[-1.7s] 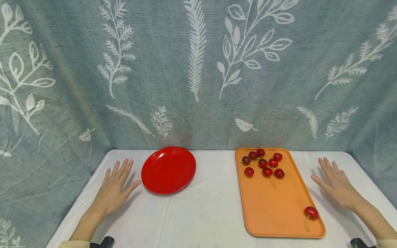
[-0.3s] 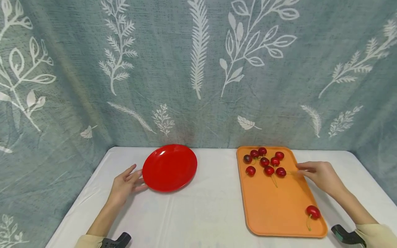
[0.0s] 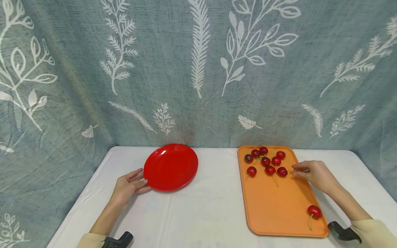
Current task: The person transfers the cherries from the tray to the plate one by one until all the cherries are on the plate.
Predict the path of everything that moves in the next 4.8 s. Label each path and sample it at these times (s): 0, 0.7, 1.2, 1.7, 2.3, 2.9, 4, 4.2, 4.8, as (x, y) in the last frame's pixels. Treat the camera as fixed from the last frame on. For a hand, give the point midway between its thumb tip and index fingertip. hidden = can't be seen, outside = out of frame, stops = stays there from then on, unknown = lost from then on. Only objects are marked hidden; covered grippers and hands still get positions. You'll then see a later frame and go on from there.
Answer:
dark red cherry: (282, 172) (281, 171) (284, 168) (273, 161) (235, 165) (202, 152) (173, 153) (173, 152) (169, 155)
right hand: (282, 170) (278, 172) (281, 173) (271, 167) (233, 168) (201, 156) (170, 157) stops

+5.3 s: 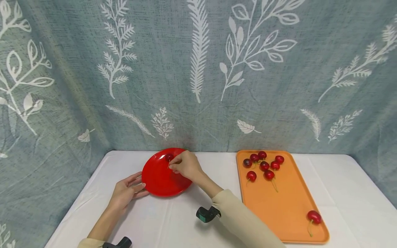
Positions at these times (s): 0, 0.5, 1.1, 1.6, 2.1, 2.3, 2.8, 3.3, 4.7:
red cherry: (269, 176) (269, 176) (269, 176) (269, 176) (269, 174) (273, 169) (264, 166) (235, 159) (180, 157)
right hand: (163, 165) (180, 152) (237, 158) (266, 179) (264, 181) (267, 176) (255, 168) (232, 164) (177, 160)

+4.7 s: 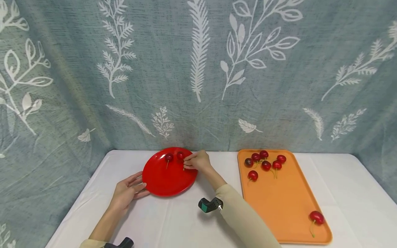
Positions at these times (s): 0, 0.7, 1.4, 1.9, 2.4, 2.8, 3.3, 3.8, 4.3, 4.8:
red cherry: (317, 218) (317, 218) (317, 218) (317, 218) (317, 218) (317, 218) (317, 218) (317, 218) (309, 211) (307, 205)
right hand: (177, 160) (175, 159) (175, 157) (177, 148) (197, 138) (232, 149) (273, 179) (300, 221) (299, 225) (300, 219)

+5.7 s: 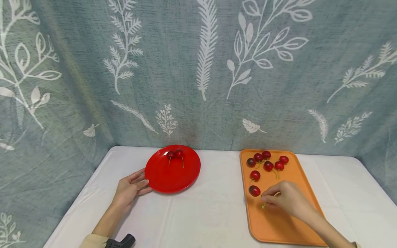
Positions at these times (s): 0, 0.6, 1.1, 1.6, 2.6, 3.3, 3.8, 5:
red cherry: (254, 191) (226, 168) (203, 156) (193, 153) (185, 155) stops
right hand: (251, 196) (223, 175) (199, 164) (187, 159) (182, 160) (192, 154) (219, 151) (268, 172)

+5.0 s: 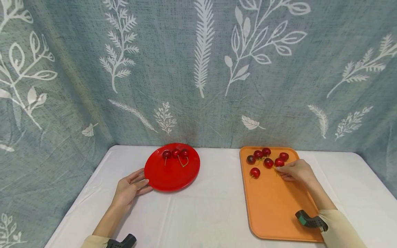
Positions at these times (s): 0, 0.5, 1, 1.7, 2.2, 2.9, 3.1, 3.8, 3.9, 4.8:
bright red cherry: (279, 163) (280, 159) (270, 150) (235, 148) (209, 153) (191, 157) (191, 157) (186, 159) stops
right hand: (268, 170) (270, 167) (261, 158) (227, 155) (202, 160) (186, 162) (185, 161) (184, 162) (184, 161) (189, 154)

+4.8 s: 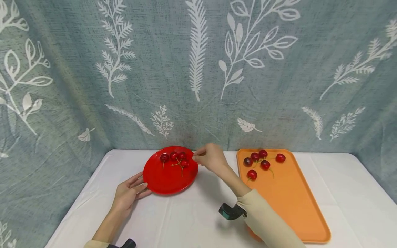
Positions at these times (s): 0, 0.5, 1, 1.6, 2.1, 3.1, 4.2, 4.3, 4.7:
dark red cherry: (265, 165) (265, 165) (265, 165) (265, 165) (265, 164) (235, 152) (192, 155) stops
right hand: (186, 156) (226, 150) (257, 158) (261, 168) (259, 169) (232, 157) (187, 160) (186, 160) (184, 160)

